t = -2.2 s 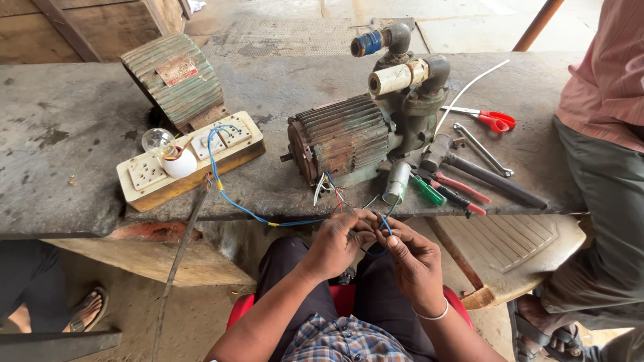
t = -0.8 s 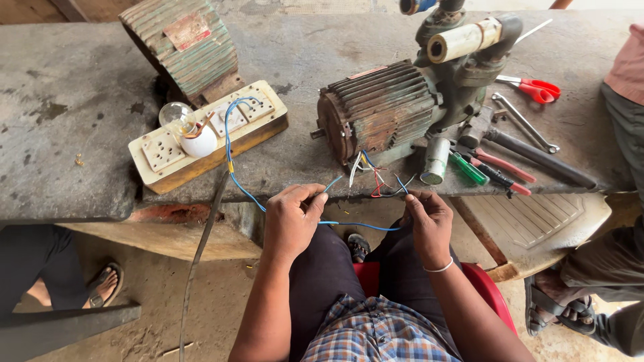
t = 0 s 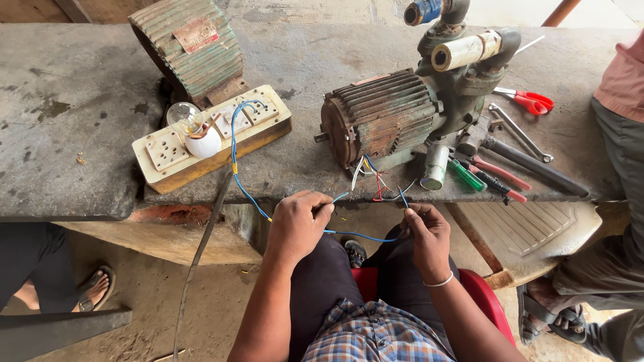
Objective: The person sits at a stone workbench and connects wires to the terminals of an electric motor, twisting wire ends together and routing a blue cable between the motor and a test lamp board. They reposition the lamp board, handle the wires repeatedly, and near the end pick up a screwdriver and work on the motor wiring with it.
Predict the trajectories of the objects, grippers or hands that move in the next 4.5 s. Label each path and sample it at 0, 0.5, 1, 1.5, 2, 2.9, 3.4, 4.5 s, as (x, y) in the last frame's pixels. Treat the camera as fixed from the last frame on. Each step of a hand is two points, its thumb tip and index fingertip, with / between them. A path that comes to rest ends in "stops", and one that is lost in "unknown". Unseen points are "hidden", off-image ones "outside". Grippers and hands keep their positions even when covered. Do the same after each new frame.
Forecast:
left hand: (330, 204)/(329, 200) (335, 207)/(334, 202) (333, 204)/(332, 201) (334, 204)/(333, 200) (334, 203)/(332, 200) (334, 203)/(332, 199) (334, 202)/(332, 198) (346, 210)/(345, 201)
right hand: (409, 212)/(406, 209) (410, 214)/(407, 210) (407, 216)/(403, 213) (409, 216)/(406, 213) (406, 217)/(404, 215) (403, 218)/(400, 215) (405, 216)/(402, 213) (405, 235)/(404, 227)

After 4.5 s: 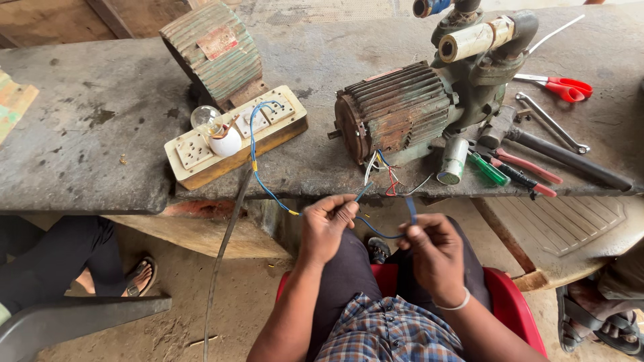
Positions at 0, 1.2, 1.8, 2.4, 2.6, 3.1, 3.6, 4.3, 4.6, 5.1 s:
blue test cable with yellow tape: (292, 211) (269, 207) (266, 202) (262, 201) (261, 200) (266, 201) (268, 200) (261, 191) (264, 190) (269, 187)
dark-handled hammer: (553, 152) (553, 152) (553, 152) (553, 152) (553, 152) (553, 152) (553, 152) (597, 93) (561, 102) (548, 107)
left hand: (355, 204)/(356, 196) (290, 223)/(292, 214) (298, 212)/(301, 205) (299, 210)/(303, 204) (299, 209)/(303, 204) (300, 213)/(303, 207) (286, 216)/(288, 209) (272, 195)/(274, 195) unknown
right hand: (415, 229)/(414, 221) (545, 98)/(543, 82) (485, 82)/(472, 82) (487, 79)/(471, 75) (480, 79)/(468, 75) (481, 71)/(470, 68) (510, 101)/(506, 96) (565, 85)/(560, 84) (542, 98)/(537, 93) (540, 96)/(540, 91)

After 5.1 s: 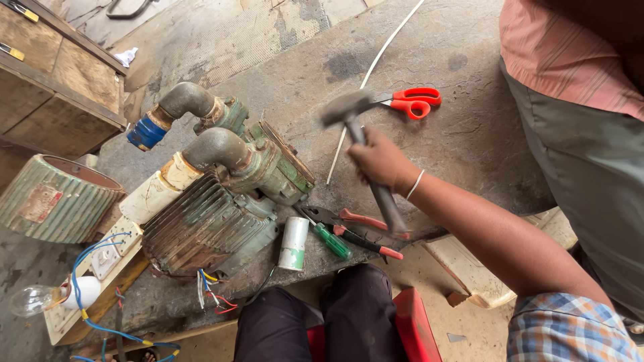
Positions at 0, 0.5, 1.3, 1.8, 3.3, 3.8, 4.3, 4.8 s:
blue test cable with yellow tape: (121, 335) (123, 336) (127, 340) (136, 343) (140, 343) (132, 345) (104, 360) outside
dark-handled hammer: (366, 157) (352, 174) (370, 185) (370, 185) (378, 152) (374, 167) stops
left hand: (127, 340)/(136, 338) (128, 336)/(138, 334) (113, 357)/(127, 352) outside/(148, 357) outside/(154, 360) outside/(144, 359) (148, 361)/(150, 353) outside
right hand: (350, 149)/(354, 140) (334, 169)/(338, 155) (322, 151)/(315, 126) (301, 154)/(286, 133) (312, 159)/(300, 155) (300, 152)/(290, 148) (308, 136)/(311, 125) outside

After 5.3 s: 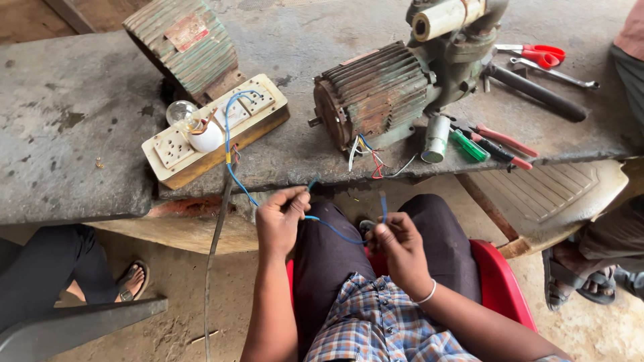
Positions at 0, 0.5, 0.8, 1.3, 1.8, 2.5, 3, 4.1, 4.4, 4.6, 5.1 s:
blue test cable with yellow tape: (254, 203) (259, 203) (252, 204) (249, 203) (257, 206) (261, 206) (260, 206) (260, 207) (259, 206) (258, 204) (270, 204)
left hand: (308, 194)/(307, 188) (319, 181)/(314, 176) (313, 182)/(310, 178) (319, 181)/(314, 177) (329, 187)/(327, 184) (327, 184)/(326, 182) (327, 183)/(325, 183) (328, 186)/(328, 182) (328, 188)/(327, 183) (323, 185)/(322, 181) (357, 205)/(355, 202)
right hand: (382, 227)/(381, 225) (399, 204)/(395, 205) (397, 205)/(393, 206) (395, 204)/(390, 205) (395, 205)/(392, 206) (394, 194)/(391, 194) (390, 196)/(387, 194) (392, 196)/(389, 194) (393, 196)/(390, 194) (399, 200)/(397, 197) (374, 212)/(367, 201)

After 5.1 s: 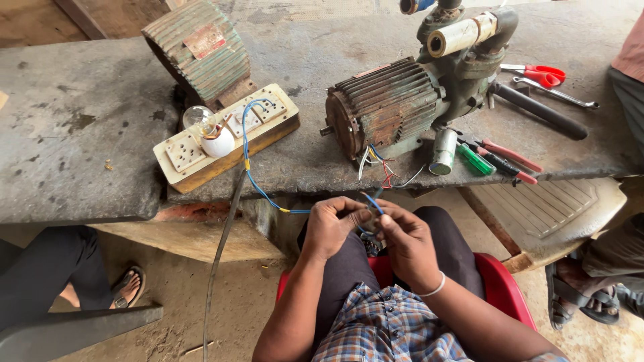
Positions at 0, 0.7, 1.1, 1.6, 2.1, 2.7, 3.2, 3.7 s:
blue test cable with yellow tape: (284, 209) (327, 213) (337, 202) (385, 289) (375, 289) (354, 250) stops
green-handled screwdriver: (471, 158) (471, 158) (471, 158) (471, 158) (471, 158) (468, 159) (474, 227) (410, 196)
left hand: (368, 213)/(366, 210) (273, 105)/(256, 99) (259, 81)/(259, 83) (313, 241)/(309, 226) (360, 260)/(361, 251) (360, 264)/(361, 253) (345, 248)/(345, 236) (341, 247)/(340, 236)
right hand: (386, 220)/(379, 209) (404, 220)/(397, 210) (433, 219)/(425, 210) (452, 232)/(444, 229) (513, 211)/(520, 199) (473, 173)/(485, 153) (478, 268)/(472, 251) (413, 231)/(413, 216)

